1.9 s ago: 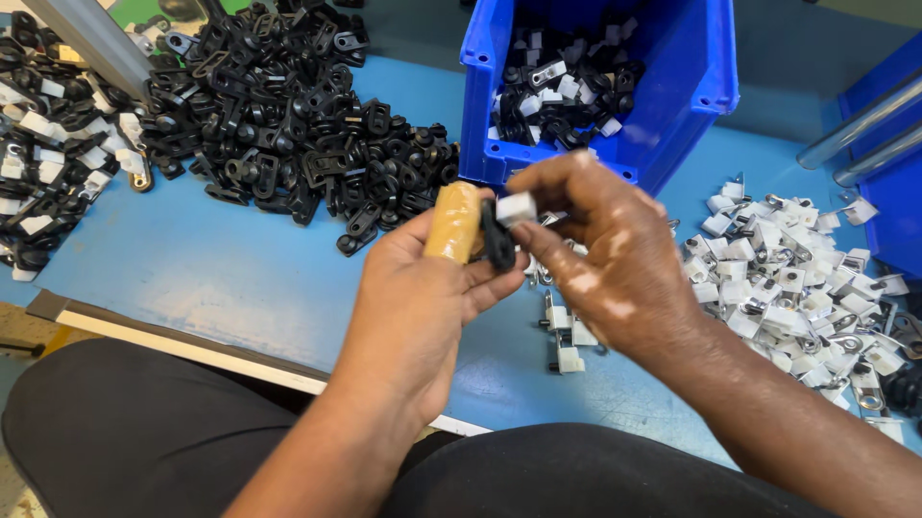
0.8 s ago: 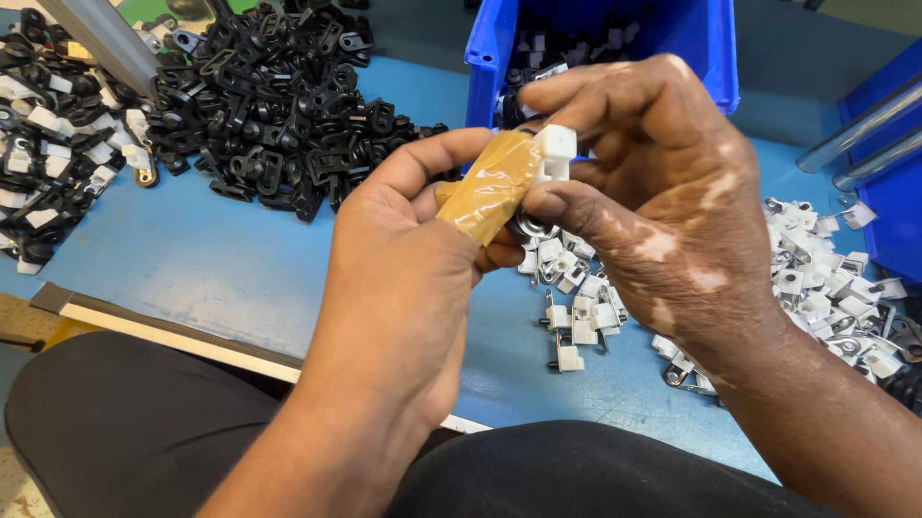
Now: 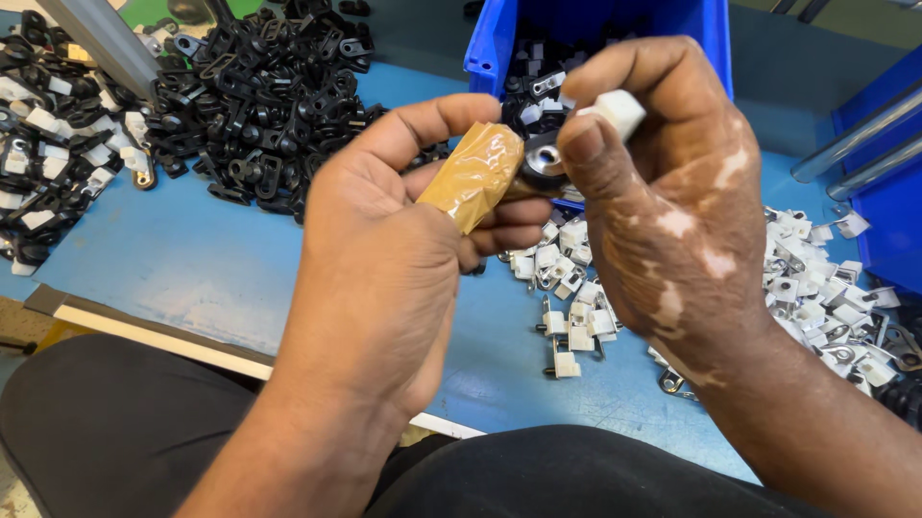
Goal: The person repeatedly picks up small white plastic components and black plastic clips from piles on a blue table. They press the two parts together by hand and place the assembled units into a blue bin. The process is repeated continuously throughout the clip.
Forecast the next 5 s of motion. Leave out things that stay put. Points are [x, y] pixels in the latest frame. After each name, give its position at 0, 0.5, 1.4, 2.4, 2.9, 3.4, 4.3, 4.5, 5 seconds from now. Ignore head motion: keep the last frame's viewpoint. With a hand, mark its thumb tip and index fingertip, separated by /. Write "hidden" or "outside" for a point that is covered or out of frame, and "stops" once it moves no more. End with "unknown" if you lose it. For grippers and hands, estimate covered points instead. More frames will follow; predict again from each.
white plastic component with metal tab: [612, 115] [567, 168] [557, 186] hidden hidden hidden hidden hidden hidden
black plastic clip: [545, 158] [551, 153] [563, 144] hidden hidden hidden hidden hidden hidden
white plastic component with metal tab: hidden hidden hidden hidden [529, 263] [553, 189] [556, 164] [591, 165] [596, 179]
black plastic clip: hidden hidden hidden [399, 262] [443, 246] [518, 219] [556, 235] [565, 191] [560, 192]
left hand: [519, 147]/[508, 111] [523, 133]/[495, 92] [517, 182]/[513, 132] [397, 281]/[400, 249] [443, 287]/[452, 249] [487, 219]/[502, 181] [551, 193]/[541, 77] [548, 197]/[543, 127] [527, 183]/[543, 170]
right hand: [593, 143]/[597, 111] [512, 179]/[530, 142] [515, 227]/[582, 163] [521, 295]/[531, 259] [526, 281]/[512, 263] [554, 222]/[554, 174] [557, 184]/[547, 146] [583, 189]/[584, 148] [577, 221]/[610, 148]

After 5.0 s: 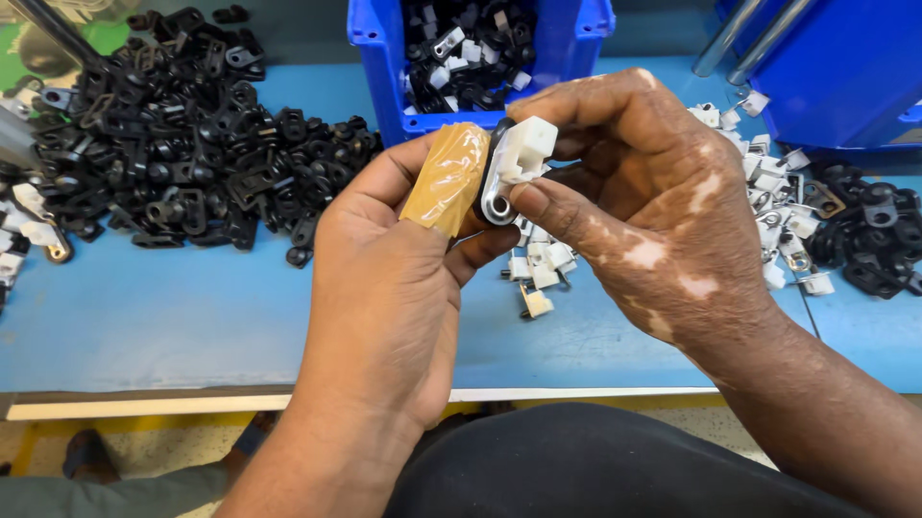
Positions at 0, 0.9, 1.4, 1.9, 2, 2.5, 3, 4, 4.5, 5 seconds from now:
white plastic component with metal tab: [524, 151] [377, 113] [454, 108] [419, 151] [435, 142] [437, 154] hidden hidden hidden hidden
black plastic clip: [493, 173] [431, 132] [394, 108] [426, 84] [439, 92] [418, 130] hidden hidden hidden hidden
white plastic component with metal tab: hidden hidden hidden hidden hidden hidden hidden [506, 264] [461, 189] [445, 140]
black plastic clip: hidden hidden hidden hidden hidden hidden [322, 277] [433, 240] [429, 195] [443, 189]
left hand: [457, 173]/[469, 154] [325, 135]/[334, 94] [352, 139]/[355, 91] [408, 124]/[404, 59] [409, 114]/[409, 48] [394, 184]/[392, 123] [324, 296]/[328, 265] [398, 238]/[422, 222] [400, 199]/[439, 216] [402, 189]/[396, 137]
right hand: [518, 199]/[529, 115] [352, 155]/[398, 97] [393, 116]/[420, 92] [375, 194]/[442, 102] [386, 193]/[464, 106] [392, 199]/[466, 124] [508, 292]/[514, 247] [500, 284]/[492, 266] [467, 214]/[471, 173] [434, 145]/[444, 128]

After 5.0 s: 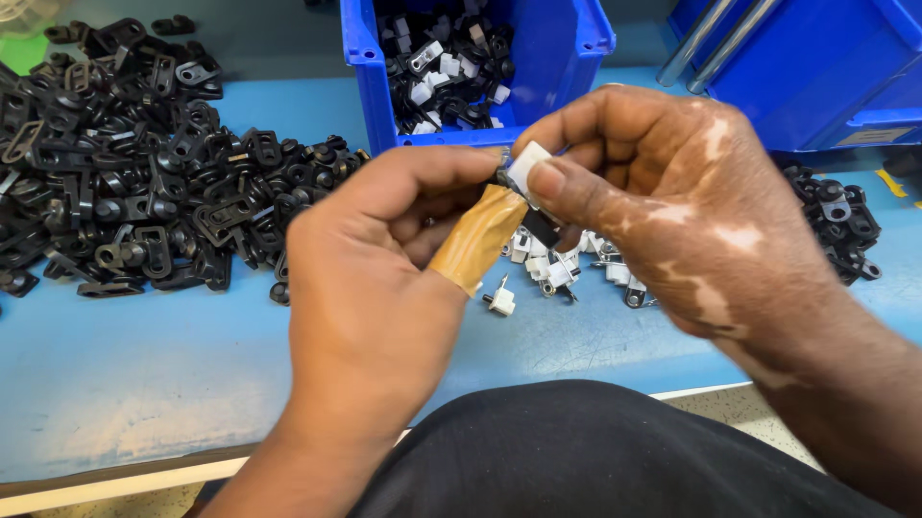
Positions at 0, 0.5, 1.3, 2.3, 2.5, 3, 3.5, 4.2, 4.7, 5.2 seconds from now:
white plastic component with metal tab: [529, 168] [536, 180] [598, 145] [551, 179] [564, 157] hidden hidden hidden hidden hidden
black plastic clip: [533, 219] [508, 237] hidden [562, 129] [546, 141] hidden hidden hidden hidden hidden
white plastic component with metal tab: hidden hidden hidden hidden hidden [472, 281] [534, 206] [511, 182] [533, 177] [515, 144]
black plastic clip: hidden hidden hidden hidden hidden hidden [379, 235] [481, 217] [512, 214] [531, 194]
left hand: [495, 223]/[486, 169] [498, 178]/[495, 148] [511, 139]/[496, 104] [512, 188]/[514, 95] [500, 204]/[501, 136] [408, 267]/[416, 231] [391, 246]/[394, 204] [449, 209]/[479, 200] [457, 191]/[503, 203] [476, 229]/[474, 158]
right hand: [524, 175]/[520, 155] [533, 213]/[560, 152] [534, 148]/[564, 138] [507, 234]/[580, 157] [522, 209]/[563, 149] [475, 309]/[453, 260] [540, 199]/[532, 200] [519, 212]/[525, 167] [555, 198]/[540, 154] [523, 163]/[508, 124]

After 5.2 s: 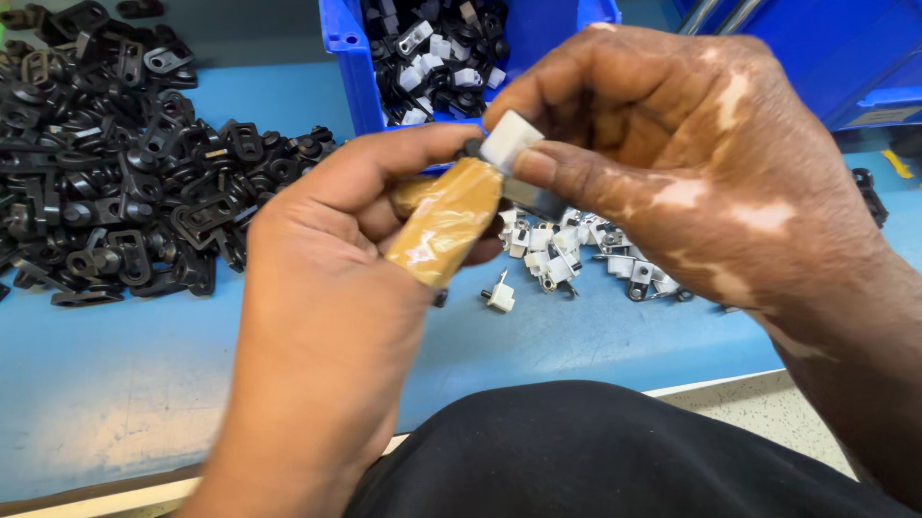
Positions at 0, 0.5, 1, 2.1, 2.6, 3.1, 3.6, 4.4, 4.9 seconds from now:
white plastic component with metal tab: [510, 142] [533, 127] [580, 116] [512, 157] [533, 171] [470, 63] [470, 63] hidden hidden
black plastic clip: [527, 194] [493, 150] [541, 149] [482, 128] [526, 120] hidden hidden hidden hidden
white plastic component with metal tab: hidden hidden hidden hidden hidden hidden [512, 208] [518, 147] [514, 169]
black plastic clip: hidden hidden hidden hidden hidden [430, 296] [473, 260] [516, 206] [490, 235]
left hand: [470, 231]/[467, 155] [443, 199]/[439, 136] [491, 184]/[489, 128] [460, 102]/[446, 35] [479, 163]/[468, 92] [434, 311]/[434, 282] [440, 260]/[457, 232] [481, 216]/[472, 143] [490, 129]/[480, 82]
right hand: [518, 162]/[502, 119] [528, 173]/[541, 67] [571, 178]/[629, 106] [496, 191]/[539, 118] [492, 229]/[570, 113] [520, 209]/[526, 167] [512, 245]/[504, 196] [525, 176]/[526, 147] [512, 212]/[542, 142]

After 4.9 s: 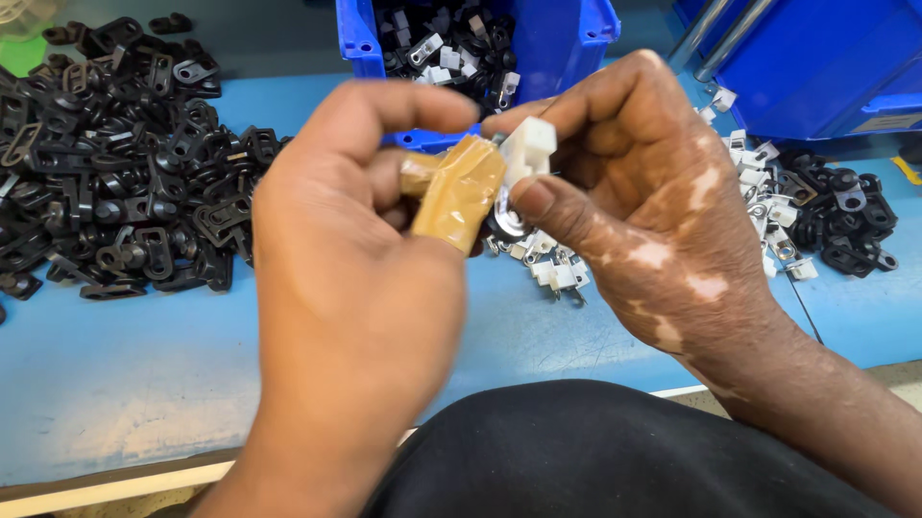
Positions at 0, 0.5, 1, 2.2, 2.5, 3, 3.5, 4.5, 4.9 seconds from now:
white plastic component with metal tab: [526, 155] [578, 114] [631, 117] [563, 170] [515, 86] hidden hidden hidden hidden
black plastic clip: [501, 219] [524, 172] [539, 118] [537, 140] [530, 69] hidden hidden hidden hidden
white plastic component with metal tab: hidden hidden hidden hidden hidden [471, 235] [522, 290] [540, 152] [530, 156]
black plastic clip: hidden hidden hidden hidden hidden [376, 250] [400, 233] [503, 198] [494, 167]
left hand: [504, 115]/[496, 71] [489, 164]/[474, 135] [518, 111]/[500, 66] [492, 229]/[473, 168] [424, 277]/[408, 247] [413, 236]/[394, 229] [420, 245]/[427, 213] [472, 169]/[501, 163] [461, 182]/[492, 177]
right hand: [523, 196]/[553, 131] [537, 165]/[584, 83] [556, 122]/[577, 109] [505, 259]/[554, 166] [575, 152]/[608, 69] [489, 252]/[483, 229] [516, 260]/[501, 262] [543, 177]/[546, 134] [537, 167]/[526, 122]

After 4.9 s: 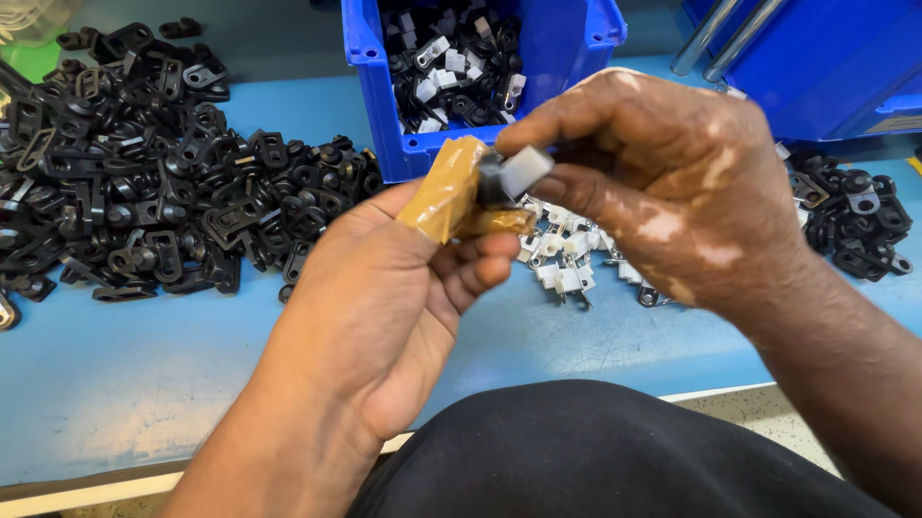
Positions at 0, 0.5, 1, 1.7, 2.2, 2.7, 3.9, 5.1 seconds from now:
white plastic component with metal tab: [524, 170] [516, 158] [539, 166] [572, 126] [608, 104] [555, 161] hidden hidden
black plastic clip: [490, 180] [486, 181] [503, 239] [519, 158] [531, 92] [567, 106] [508, 363] hidden
black plastic clip: hidden hidden hidden hidden hidden hidden [380, 340] [390, 309]
left hand: [457, 195]/[489, 188] [463, 176]/[474, 163] [491, 199]/[476, 148] [513, 124]/[491, 77] [496, 111]/[484, 53] [544, 106]/[544, 37] [415, 331]/[402, 296] [369, 196]/[362, 105]
right hand: [531, 180]/[519, 136] [513, 191]/[536, 133] [521, 209]/[558, 138] [530, 168]/[562, 97] [538, 114]/[561, 80] [497, 217]/[592, 120] [502, 402]/[492, 385] [437, 279]/[441, 208]

